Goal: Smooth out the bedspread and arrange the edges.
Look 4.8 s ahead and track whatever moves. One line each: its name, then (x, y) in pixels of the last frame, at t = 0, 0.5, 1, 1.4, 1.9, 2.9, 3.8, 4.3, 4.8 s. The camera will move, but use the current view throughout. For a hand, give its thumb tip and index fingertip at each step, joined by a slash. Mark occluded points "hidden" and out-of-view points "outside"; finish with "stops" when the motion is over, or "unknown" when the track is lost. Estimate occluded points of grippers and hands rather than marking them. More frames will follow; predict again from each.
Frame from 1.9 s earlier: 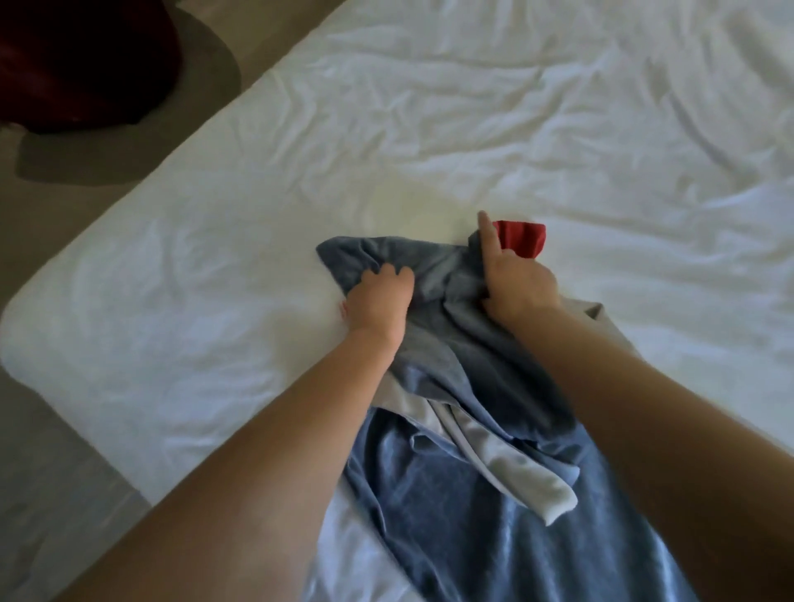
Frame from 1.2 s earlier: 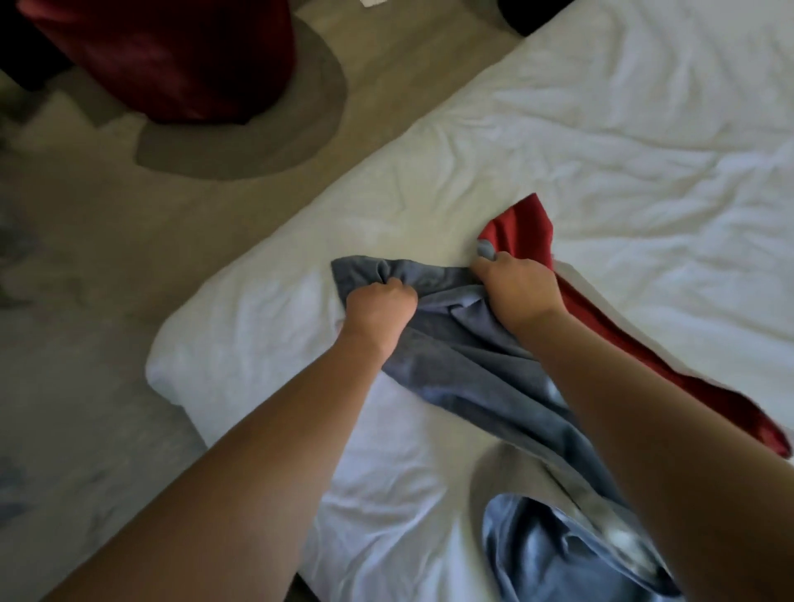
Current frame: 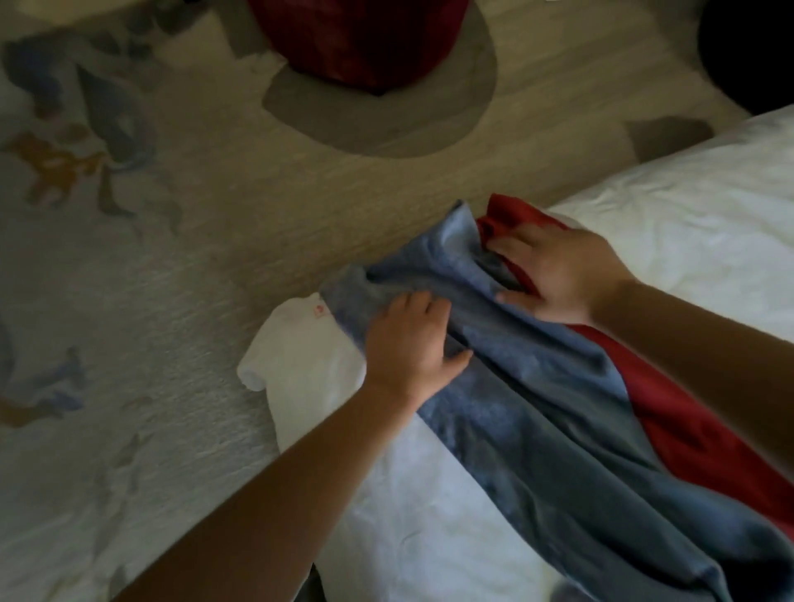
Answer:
blue-gray bed runner with red stripe: (571, 428) (566, 416) (613, 461) (624, 490) (638, 567) outside outside outside outside
left hand: (463, 346)/(439, 313) (387, 283)/(389, 286) (499, 466)/(520, 427) (473, 444)/(479, 454) (427, 497)/(423, 479) (763, 442)/(766, 446) outside outside outside
right hand: (501, 293)/(496, 241) (489, 246)/(485, 245) (637, 336)/(659, 296) (716, 336)/(706, 330) (690, 419)/(693, 429) outside outside outside outside

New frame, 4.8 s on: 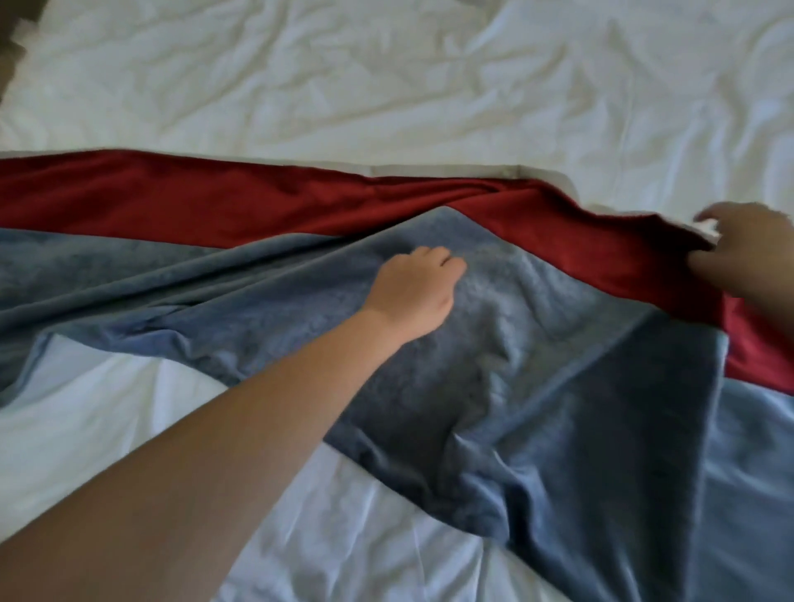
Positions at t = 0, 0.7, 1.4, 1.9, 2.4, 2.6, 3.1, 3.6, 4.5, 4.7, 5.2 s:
blue-gray bed runner with red stripe: (471, 360) (301, 325) (277, 358) (223, 389) (31, 403) outside outside outside outside outside outside
left hand: (450, 280)/(455, 267) (220, 376)/(219, 363) (241, 491)/(263, 481) (166, 508)/(165, 505) outside outside outside outside outside outside outside
right hand: (703, 262)/(704, 236) (248, 386)/(273, 364) (347, 489)/(354, 478) (290, 523)/(279, 504) (83, 457)/(91, 441) (87, 445)/(100, 435) (11, 549)/outside (18, 551)/(1, 539) outside outside (52, 195)/(69, 194)

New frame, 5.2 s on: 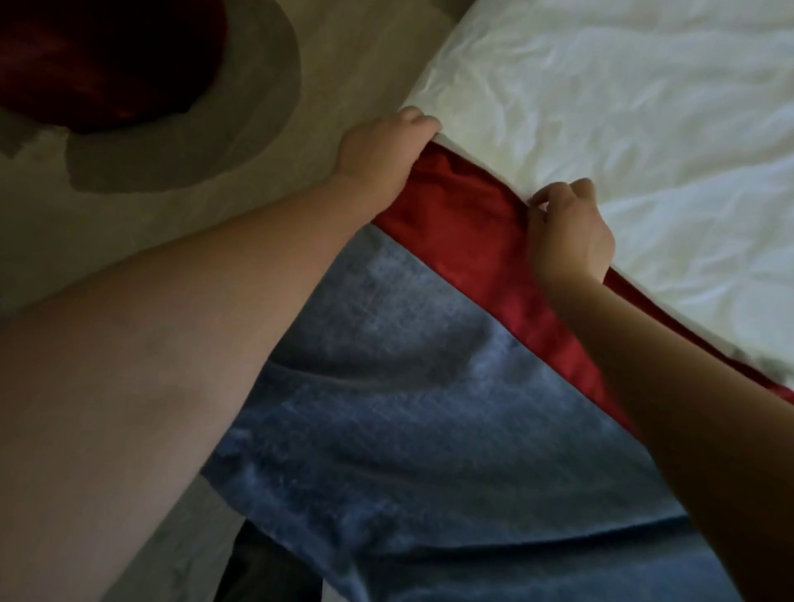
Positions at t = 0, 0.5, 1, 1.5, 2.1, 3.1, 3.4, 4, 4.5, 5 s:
blue-gray bed runner with red stripe: (509, 403) (481, 335) (468, 334) (490, 339) (548, 387) (725, 518) (725, 518) (758, 575) outside outside
left hand: (407, 141)/(427, 128) (368, 72)/(376, 76) (417, 76)/(435, 73) (424, 65)/(432, 65) (528, 116)/(528, 116) (613, 382)/(603, 349) outside outside outside outside
right hand: (545, 205)/(543, 203) (508, 124)/(509, 129) (565, 84)/(554, 107) (572, 143)/(588, 177) (671, 192)/(679, 227) (637, 442)/(678, 405) outside outside outside outside

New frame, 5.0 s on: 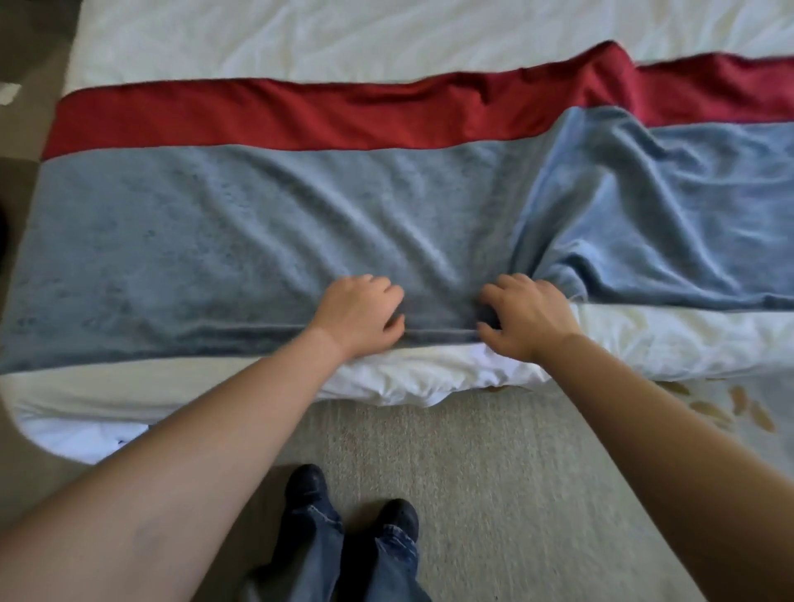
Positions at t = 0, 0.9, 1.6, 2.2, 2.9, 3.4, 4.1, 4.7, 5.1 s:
blue-gray bed runner with red stripe: (422, 205) (386, 213) (408, 188) (447, 183) (504, 174) (533, 164) (540, 149) (492, 173) (520, 167)
left hand: (399, 314)/(385, 308) (333, 107)/(344, 103) (338, 68)/(342, 72) (446, 63)/(449, 65) (526, 47)/(517, 48) (558, 42)/(548, 44) (581, 32)/(562, 24) (526, 120)/(500, 114) (619, 294)/(612, 276)
right hand: (481, 323)/(490, 306) (417, 115)/(411, 103) (426, 62)/(423, 67) (501, 76)/(507, 73) (584, 54)/(588, 47) (615, 44)/(622, 48) (600, 50)/(605, 23) (579, 125)/(582, 94) (668, 294)/(671, 267)

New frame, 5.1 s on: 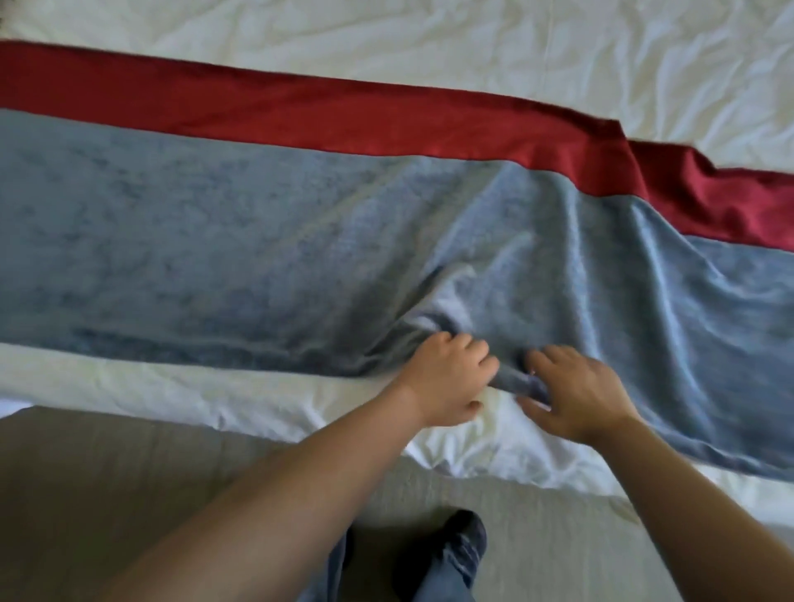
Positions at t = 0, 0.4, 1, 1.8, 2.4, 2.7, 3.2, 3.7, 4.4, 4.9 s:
blue-gray bed runner with red stripe: (409, 236) (454, 254) (495, 265) (596, 286) (646, 305) (667, 297) (680, 299) (686, 294) (600, 319) (600, 319)
left hand: (469, 398)/(468, 377) (494, 409)/(512, 410) (515, 435)/(540, 435) (699, 459)/(713, 457) outside outside outside outside outside (769, 245)/(742, 244)
right hand: (526, 409)/(538, 381) (606, 420)/(600, 413) (665, 442)/(657, 424) outside outside outside outside outside outside outside/(773, 228)

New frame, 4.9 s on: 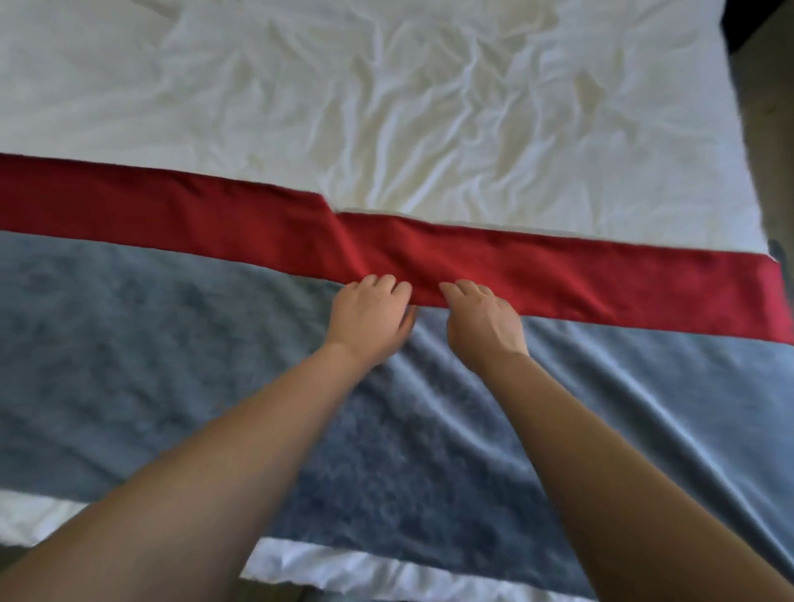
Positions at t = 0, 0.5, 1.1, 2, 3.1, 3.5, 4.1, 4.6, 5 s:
blue-gray bed runner with red stripe: (372, 372) (354, 370) (377, 359) (464, 367) (546, 372) (564, 373) (598, 365) (581, 386) (581, 386)
left hand: (412, 304)/(399, 301) (373, 214)/(380, 209) (406, 216)/(418, 208) (572, 226)/(562, 223) (684, 243)/(696, 246) (695, 243)/(700, 243) (731, 238)/(713, 228) (714, 265)/(686, 242) (572, 385)/(544, 357)
right hand: (460, 312)/(444, 281) (398, 221)/(394, 214) (474, 229)/(465, 206) (611, 240)/(613, 233) (747, 264)/(746, 258) (769, 258)/(766, 270) (762, 245)/(755, 225) (722, 278)/(737, 252) (616, 385)/(634, 355)

